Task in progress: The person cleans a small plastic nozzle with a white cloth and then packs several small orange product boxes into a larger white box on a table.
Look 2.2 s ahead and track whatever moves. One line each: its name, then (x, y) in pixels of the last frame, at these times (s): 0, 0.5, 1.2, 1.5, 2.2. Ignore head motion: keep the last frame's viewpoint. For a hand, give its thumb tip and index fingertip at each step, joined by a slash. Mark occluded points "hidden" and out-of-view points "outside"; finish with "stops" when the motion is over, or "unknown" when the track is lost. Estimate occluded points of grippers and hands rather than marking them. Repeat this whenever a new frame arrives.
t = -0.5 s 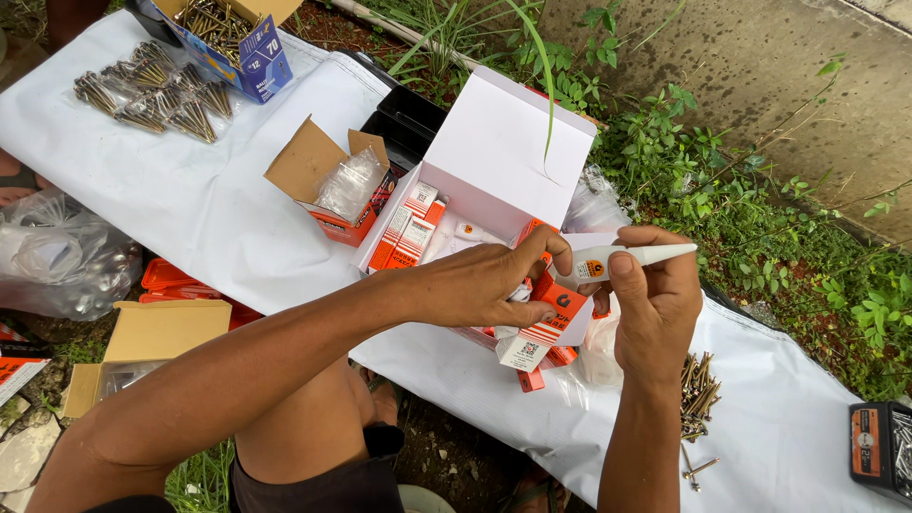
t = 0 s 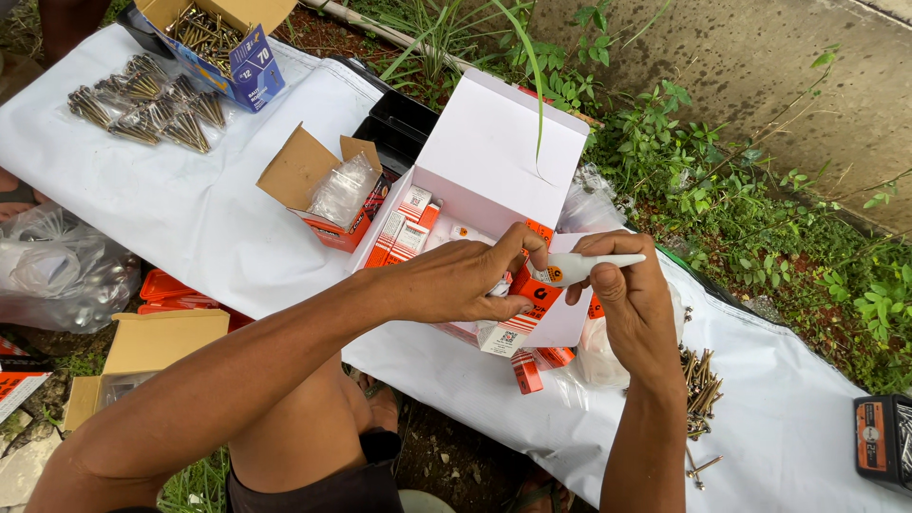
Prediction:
white glue bottle with pointed nozzle: (579, 266) (562, 263) (550, 262) hidden hidden
small orange and white glue box: (523, 309) (527, 311) (531, 301) (555, 274) (551, 286)
left hand: (529, 310)/(536, 265) (530, 312)/(540, 268) (531, 295)/(543, 246) (542, 285)/(544, 236) (547, 287)/(549, 248)
right hand: (610, 265)/(595, 251) (563, 273)/(603, 239) (567, 273)/(581, 235) (568, 276)/(615, 239) (593, 266)/(600, 252)

